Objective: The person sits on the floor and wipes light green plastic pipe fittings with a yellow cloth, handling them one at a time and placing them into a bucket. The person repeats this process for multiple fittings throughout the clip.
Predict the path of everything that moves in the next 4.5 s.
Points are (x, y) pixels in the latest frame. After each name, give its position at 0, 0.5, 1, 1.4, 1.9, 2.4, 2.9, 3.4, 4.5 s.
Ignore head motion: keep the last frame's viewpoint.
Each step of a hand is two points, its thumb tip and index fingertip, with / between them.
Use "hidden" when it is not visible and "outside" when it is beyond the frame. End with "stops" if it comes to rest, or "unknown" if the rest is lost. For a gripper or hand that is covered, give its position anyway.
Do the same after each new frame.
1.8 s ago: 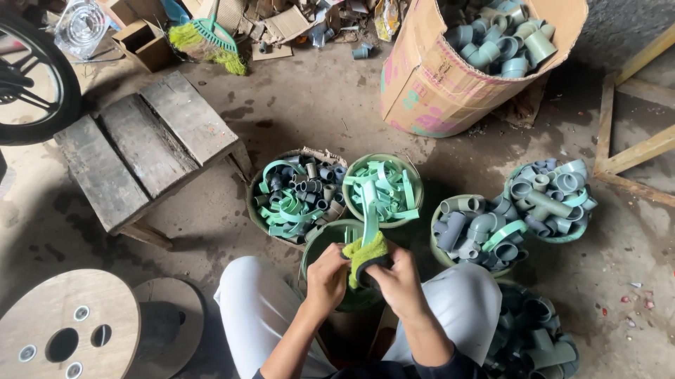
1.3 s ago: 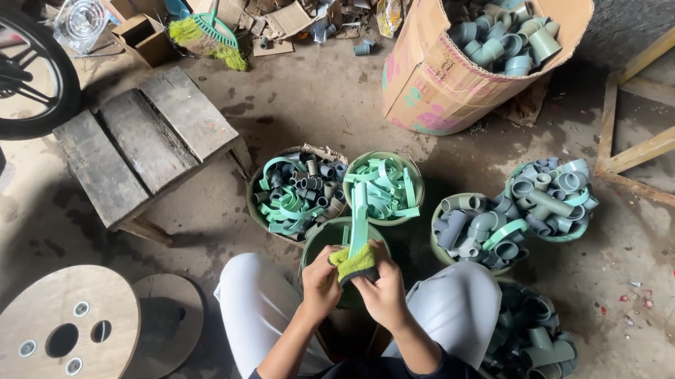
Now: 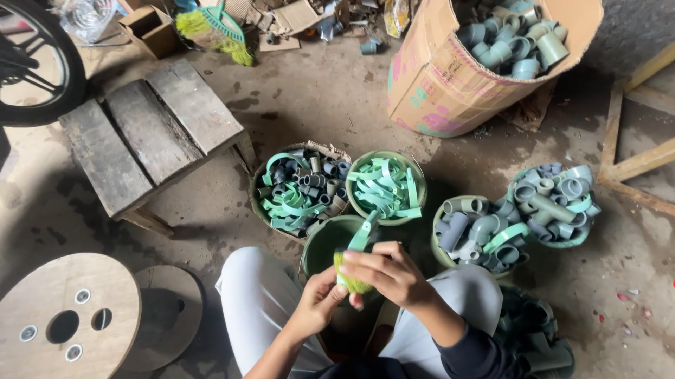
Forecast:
yellow and grey cloth: (353, 276) (394, 253) (397, 275) (403, 275) (397, 283) (387, 271) (400, 269) (397, 263) (386, 264)
light green curved plastic pipe clamp: (359, 243) (366, 280) (366, 305) (368, 304) (361, 277) (354, 259) (359, 263) (358, 260) (353, 260)
left hand: (346, 286)/(357, 291) (340, 308)/(351, 320) (329, 313)/(335, 330) (324, 313)/(337, 324) (332, 302)/(341, 316) (336, 295)/(347, 307) stops
right hand: (343, 291)/(343, 265) (380, 248)/(379, 240) (387, 267)/(386, 261) (396, 262)/(396, 270) (388, 278)/(391, 274) (380, 255)/(381, 256) (387, 251)/(393, 258) (394, 242)/(393, 244) (384, 242)/(378, 244)

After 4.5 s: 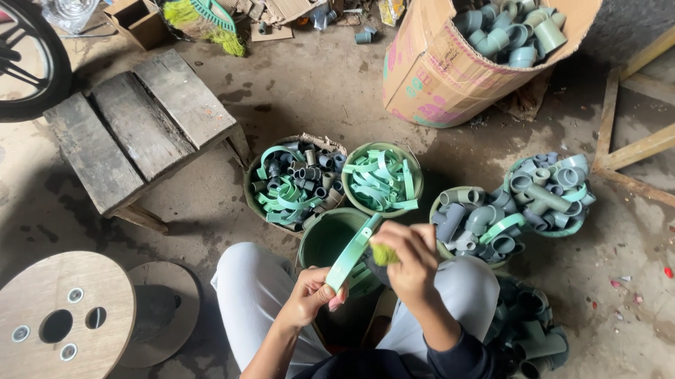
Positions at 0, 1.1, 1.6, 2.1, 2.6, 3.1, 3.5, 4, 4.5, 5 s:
yellow and grey cloth: (383, 257) (385, 252) (379, 267) (387, 257) (392, 264) (418, 242) (358, 272) (365, 245) (359, 247) (357, 256)
light green curved plastic pipe clamp: (350, 254) (346, 253) (347, 253) (344, 252) (344, 250) (345, 239) (358, 226) (329, 223) (311, 225) (314, 225)
left hand: (334, 288)/(344, 301) (329, 287)/(339, 300) (330, 288)/(339, 301) (324, 287)/(332, 301) (319, 285)/(326, 299) (333, 269)/(345, 279) (349, 264)/(350, 279) (320, 243)/(347, 216) (299, 227)/(317, 209) (298, 229)/(308, 221)
right hand: (381, 235)/(375, 237) (397, 230)/(385, 229) (376, 251)/(370, 251) (397, 233)/(390, 232) (395, 246)/(395, 247) (420, 229)/(431, 227) (346, 264)/(346, 256) (363, 245)/(361, 236) (375, 242)/(366, 243) (356, 242)/(356, 245)

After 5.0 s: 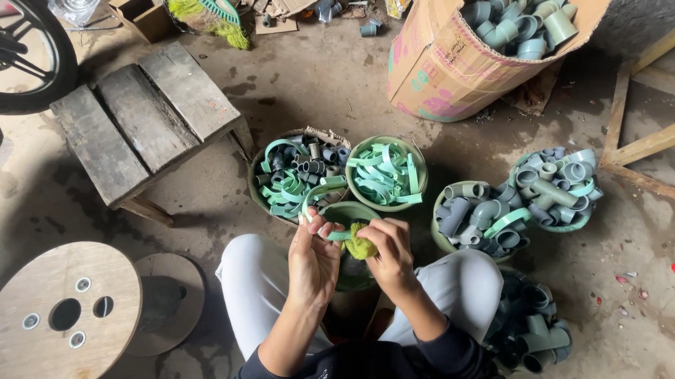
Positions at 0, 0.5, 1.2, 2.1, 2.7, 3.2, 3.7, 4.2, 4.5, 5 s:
yellow and grey cloth: (360, 246) (377, 235) (377, 241) (406, 230) (423, 228) (419, 231) (377, 229) (393, 237) (397, 199) (367, 244)
light green curved plastic pipe clamp: (316, 216) (329, 226) (335, 218) (374, 163) (393, 157) hidden hidden hidden hidden hidden
light green curved plastic pipe clamp: hidden hidden hidden hidden hidden hidden (288, 189) (326, 167) (352, 198) (370, 216)
left hand: (301, 219)/(311, 212) (313, 225)/(326, 223) (358, 225)/(352, 207) (380, 178)/(376, 173) (400, 178)/(403, 170) (360, 190)/(355, 184) (305, 199)/(304, 197) (327, 177)/(323, 178) (333, 211)/(342, 215) (343, 232)/(355, 244)
right hand: (359, 233)/(359, 235) (376, 237)/(378, 228) (370, 228)/(378, 229) (421, 232)/(423, 219) (442, 235)/(438, 220) (449, 235)/(434, 219) (414, 221)/(393, 207) (406, 208)/(408, 199) (406, 195)/(413, 185) (359, 242)/(368, 235)

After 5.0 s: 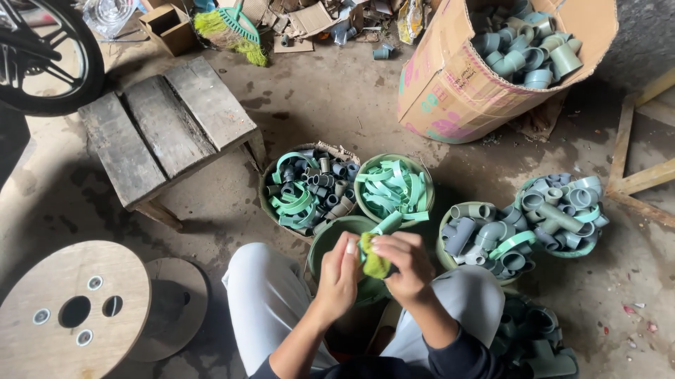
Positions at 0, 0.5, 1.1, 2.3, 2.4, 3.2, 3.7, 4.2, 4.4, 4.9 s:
yellow and grey cloth: (376, 257) (380, 282) (413, 263) (387, 250) (399, 237) (365, 238) (370, 253) (369, 251) (368, 253) (379, 252)
light green curved plastic pipe clamp: (380, 230) (376, 244) (371, 256) (368, 263) (376, 261) (355, 220) (351, 218) (349, 216) (344, 217) (350, 220)
left hand: (352, 244)/(363, 256) (364, 279)/(367, 257) (367, 279)/(364, 272) (366, 270)/(363, 268) (375, 273)/(372, 267) (357, 263)/(372, 228) (348, 227)/(368, 215) (342, 220)/(364, 212) (335, 215)/(354, 203) (363, 240)/(379, 214)
right hand: (368, 254)/(378, 247) (372, 283)/(375, 272) (433, 254)/(415, 245) (382, 237)/(385, 231) (399, 229)/(402, 225) (371, 247)/(373, 225) (364, 267)/(359, 266) (370, 259)/(360, 261) (372, 256)/(367, 255) (376, 248)/(391, 242)

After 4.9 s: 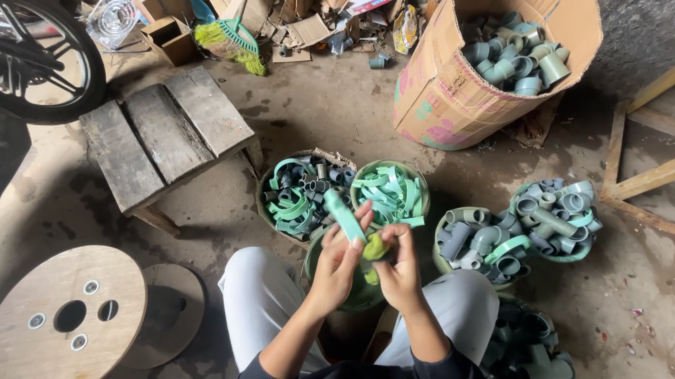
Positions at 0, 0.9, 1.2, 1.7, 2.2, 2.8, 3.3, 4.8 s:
yellow and grey cloth: (376, 252) (373, 268) (357, 275) (361, 255) (392, 247) (423, 240) (420, 237) (373, 243)
light green curved plastic pipe clamp: (346, 219) (355, 246) (343, 232) (342, 230) (359, 210) (388, 175) hidden hidden
left hand: (359, 238)/(374, 214) (335, 199)/(341, 196) (308, 204)/(314, 204) (309, 200)/(307, 199) (346, 201)/(353, 205) (412, 177)/(403, 172) (407, 184)/(414, 190) (324, 187)/(326, 184)
right hand: (372, 248)/(387, 242) (377, 258)/(383, 243) (366, 273)/(368, 266) (369, 248)/(376, 254) (412, 235)/(425, 224) (444, 241)/(452, 236) (440, 238)/(443, 227) (399, 229)/(388, 225)

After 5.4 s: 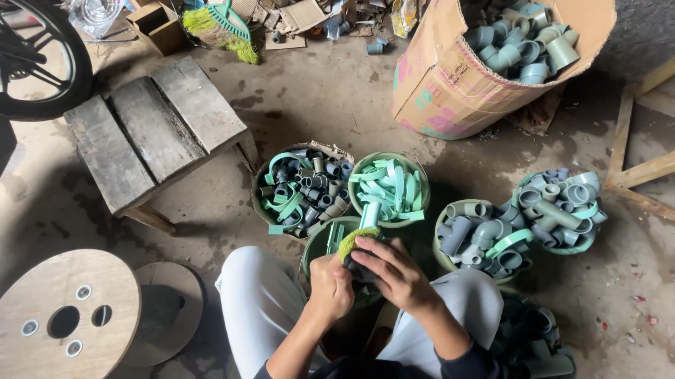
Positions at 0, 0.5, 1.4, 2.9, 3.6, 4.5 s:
yellow and grey cloth: (361, 249) (393, 261) (378, 274) (397, 257) (341, 246) (374, 246)
light green curved plastic pipe clamp: (364, 224) (373, 268) (347, 288) (370, 263) (325, 224) (336, 258)
left hand: (340, 274)/(350, 276) (346, 292)/(359, 311) (352, 305)/(328, 320) (342, 270)/(343, 313) (309, 266)/(349, 229) (322, 253)/(326, 255)
right hand: (370, 265)/(358, 252) (397, 258)/(403, 261) (385, 280)/(367, 279) (409, 247)/(405, 240) (348, 271)/(338, 249) (377, 265)/(385, 240)

